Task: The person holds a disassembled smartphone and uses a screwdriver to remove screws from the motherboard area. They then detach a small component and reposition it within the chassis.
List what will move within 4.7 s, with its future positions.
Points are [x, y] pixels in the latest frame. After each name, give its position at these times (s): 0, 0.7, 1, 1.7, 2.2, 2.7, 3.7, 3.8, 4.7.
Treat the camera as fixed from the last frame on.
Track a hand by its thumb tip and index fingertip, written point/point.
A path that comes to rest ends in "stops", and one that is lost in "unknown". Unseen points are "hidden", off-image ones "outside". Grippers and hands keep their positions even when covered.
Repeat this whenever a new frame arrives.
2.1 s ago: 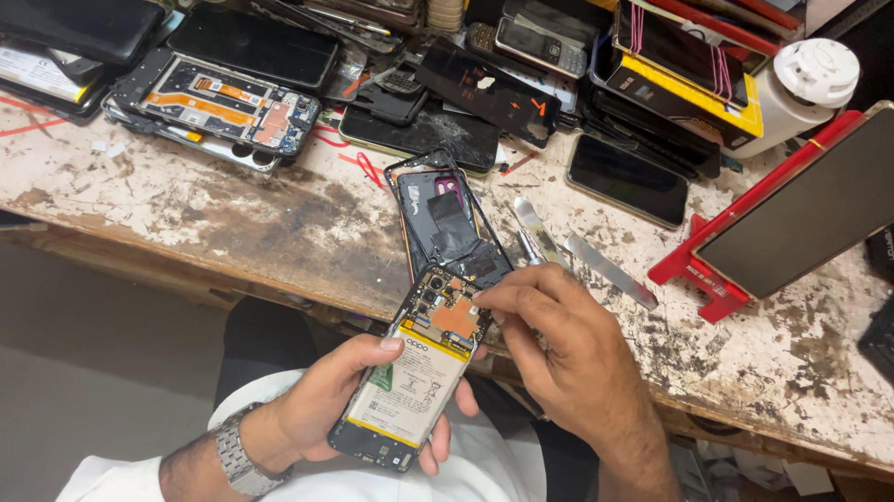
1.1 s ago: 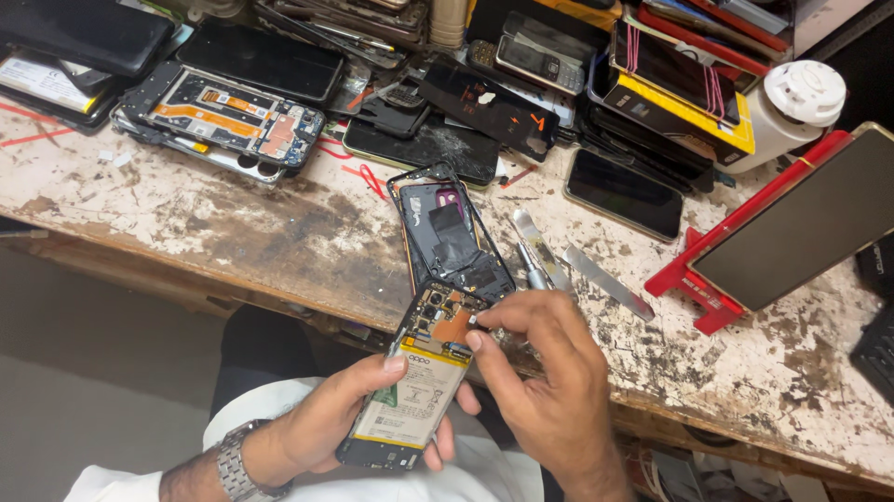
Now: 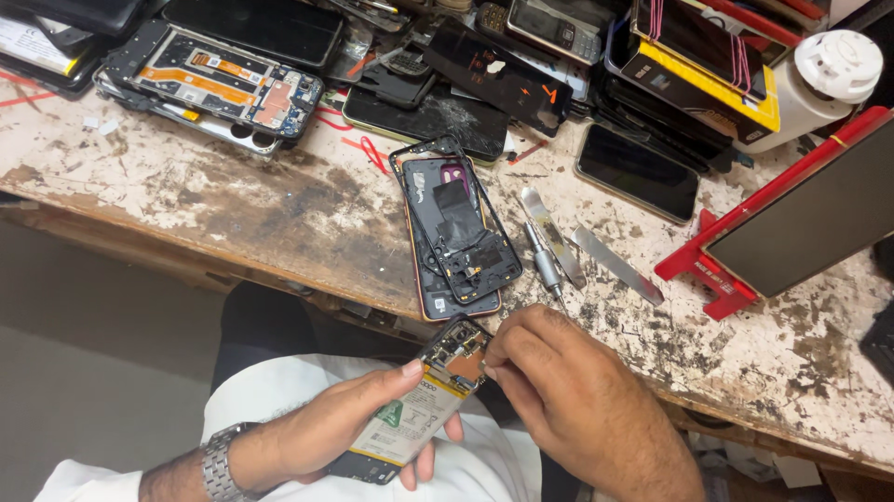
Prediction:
opened Oppo phone chassis with battery: [412, 402] [412, 407] [414, 407] [418, 414] [421, 414] [421, 415] [423, 417] [421, 413] [424, 389]
small motherboard with copper foil: [461, 358] [462, 364] [463, 362] [467, 373] [468, 374] [468, 375] [471, 379] [470, 377] [454, 395]
left hand: [408, 362]/[456, 408] [414, 369]/[464, 410] [418, 367]/[460, 424] [416, 367]/[469, 415] [419, 366]/[469, 418] [420, 368]/[461, 438] [420, 369]/[478, 405] [422, 367]/[478, 409] [423, 389]/[474, 401]
right hand: [498, 378]/[499, 359] [493, 369]/[498, 341] [477, 379]/[482, 334] [490, 371]/[499, 346] [495, 373]/[488, 343] [492, 374]/[480, 349] [495, 371]/[492, 341] [495, 367]/[492, 339] [468, 450]/[471, 431]

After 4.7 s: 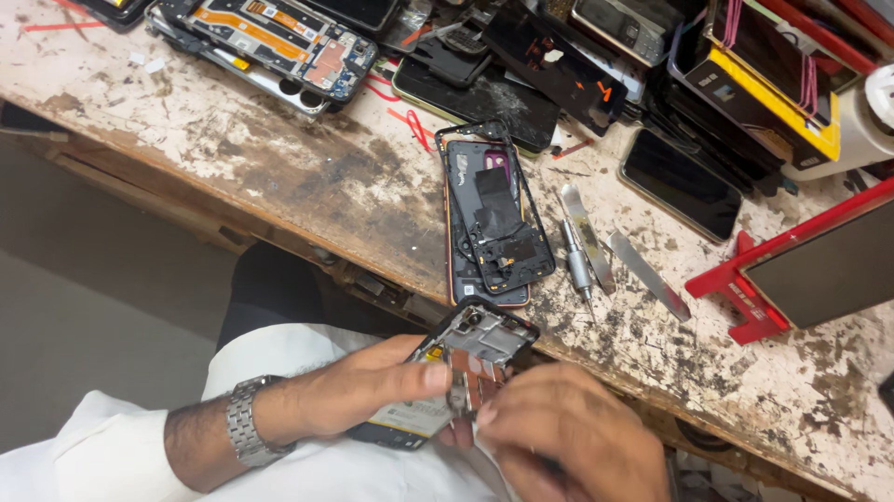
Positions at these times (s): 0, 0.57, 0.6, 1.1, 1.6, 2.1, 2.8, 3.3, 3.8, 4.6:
opened Oppo phone chassis with battery: [440, 374] [435, 372] [436, 371] [435, 355] [426, 318] [414, 282] [428, 284] [429, 287] [433, 291] [436, 301]
small motherboard with copper foil: [475, 383] [452, 401] [450, 398] [452, 383] [453, 356] [449, 312] [467, 305] [465, 310] [466, 316] [467, 329]
silver precision screwdriver: [577, 266] [577, 266] [577, 266] [577, 266] [577, 266] [580, 254] [561, 332] [540, 326] [542, 320] [539, 327]
left hand: [441, 373]/[486, 392] [408, 411]/[474, 391] [404, 409]/[471, 391] [413, 402]/[480, 364] [423, 404]/[483, 325] [422, 368]/[464, 275] [447, 354]/[479, 279] [449, 361]/[480, 281] [449, 367]/[480, 290] [445, 378]/[476, 298]
right hand: [481, 441]/[490, 422] [450, 446]/[463, 425] [448, 444]/[461, 424] [454, 426]/[467, 411] [562, 343]/[577, 345] [578, 269]/[597, 265] [551, 334]/[583, 306] [531, 330]/[557, 301] [537, 324]/[555, 292] [536, 332]/[553, 298]

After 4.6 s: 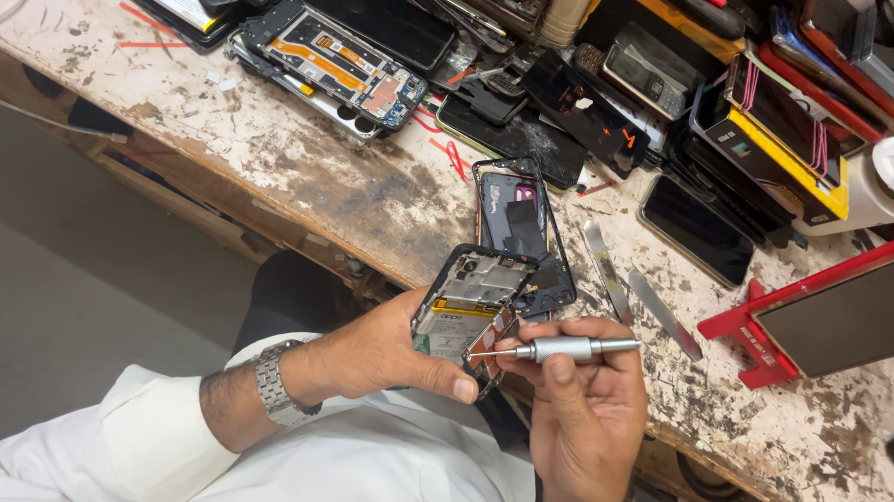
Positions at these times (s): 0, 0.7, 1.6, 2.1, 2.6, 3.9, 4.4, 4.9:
opened Oppo phone chassis with battery: [462, 317] [447, 365] [448, 398] [450, 388] [449, 364] [441, 385] stops
small motherboard with copper foil: [490, 346] [486, 382] [485, 421] [489, 413] [484, 384] [468, 419] [465, 423] [457, 414]
silver precision screwdriver: [562, 349] [573, 370] [525, 387] [571, 396] [514, 430] [489, 439] [485, 440] [553, 421]
left hand: [468, 390]/[499, 318] [451, 392]/[496, 369] [463, 426]/[494, 411] [457, 424]/[494, 400] [456, 401]/[503, 352] [432, 437]/[479, 406] [432, 440]/[480, 417] [413, 406]/[488, 411]
right hand: [557, 355]/[574, 324] [555, 376]/[595, 357] [510, 397]/[532, 382] [554, 398]/[586, 384] [494, 431]/[522, 417] [485, 442]/[494, 415] [489, 447]/[494, 424] [575, 430]/[565, 396]

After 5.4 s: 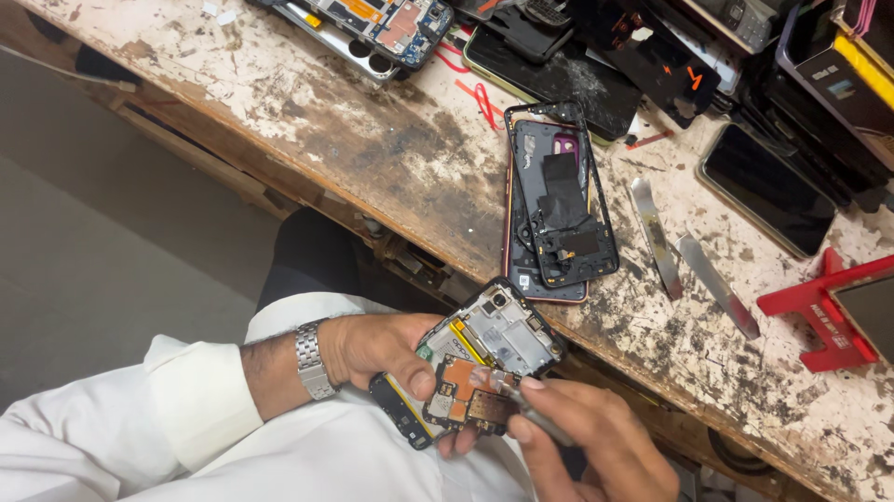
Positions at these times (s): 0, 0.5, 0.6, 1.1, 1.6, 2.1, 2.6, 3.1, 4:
silver precision screwdriver: [538, 414] [503, 400] [505, 403] [503, 402] stops
left hand: [426, 386]/[494, 395] [431, 397]/[491, 400] [432, 402]/[497, 403] [431, 406]/[489, 409] [429, 407]/[493, 406] [430, 407]/[490, 406] [433, 398]/[496, 398] [434, 396]/[493, 402] [431, 404]/[492, 404]
right hand: [521, 421]/[536, 395] [507, 418]/[516, 391] [510, 419]/[518, 395] [509, 426]/[513, 398] [506, 422]/[517, 399] [502, 425]/[507, 398] stops

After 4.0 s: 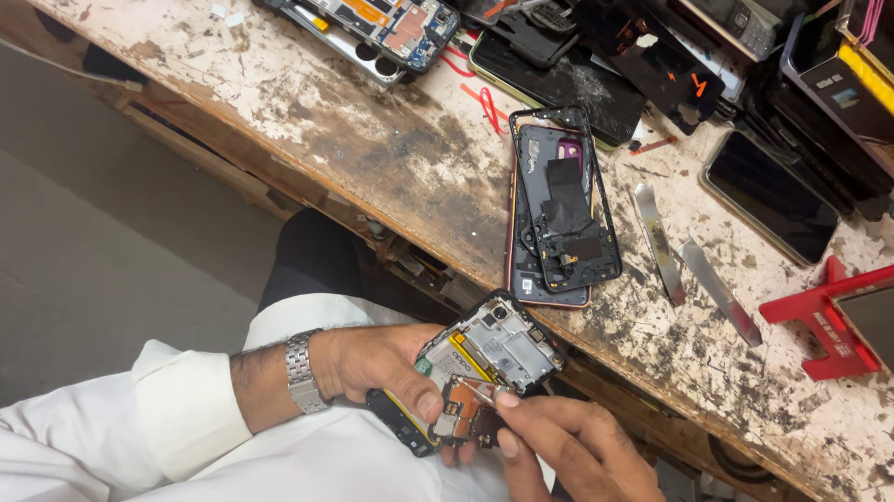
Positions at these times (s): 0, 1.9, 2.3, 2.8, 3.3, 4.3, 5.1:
opened Oppo phone chassis with battery: [464, 371] [597, 281] [471, 235] [486, 214] stops
small motherboard with copper foil: [467, 411] hidden [486, 261] [502, 253] stops
silver precision screwdriver: [499, 407] hidden [556, 315] [538, 295] [535, 291] stops
left hand: [432, 406]/[493, 408] [554, 371]/[612, 275] [429, 264]/[517, 252] [452, 266]/[526, 234] [453, 270]/[525, 245] stops
right hand: [506, 425]/[509, 401] [644, 383]/[653, 367] [543, 324]/[565, 296] [530, 296]/[548, 264] [534, 299]/[549, 273] [532, 299]/[544, 276] [528, 297]/[543, 279]

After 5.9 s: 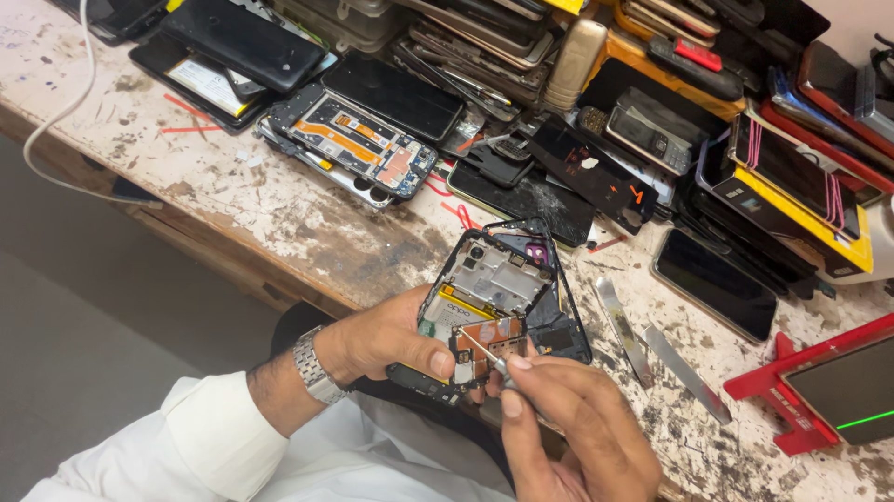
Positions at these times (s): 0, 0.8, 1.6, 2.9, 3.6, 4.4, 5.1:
opened Oppo phone chassis with battery: [469, 315] [441, 307] [467, 316] stops
small motherboard with copper foil: [487, 349] [448, 341] [486, 348] stops
silver precision screwdriver: [514, 378] [484, 360] [509, 372] stops
left hand: [444, 370]/[506, 336] [410, 350]/[457, 313] [444, 366]/[506, 333] [444, 369]/[501, 331] [445, 366]/[501, 329] stops
right hand: [512, 392]/[520, 366] [486, 385]/[499, 368] [508, 387]/[516, 365] stops

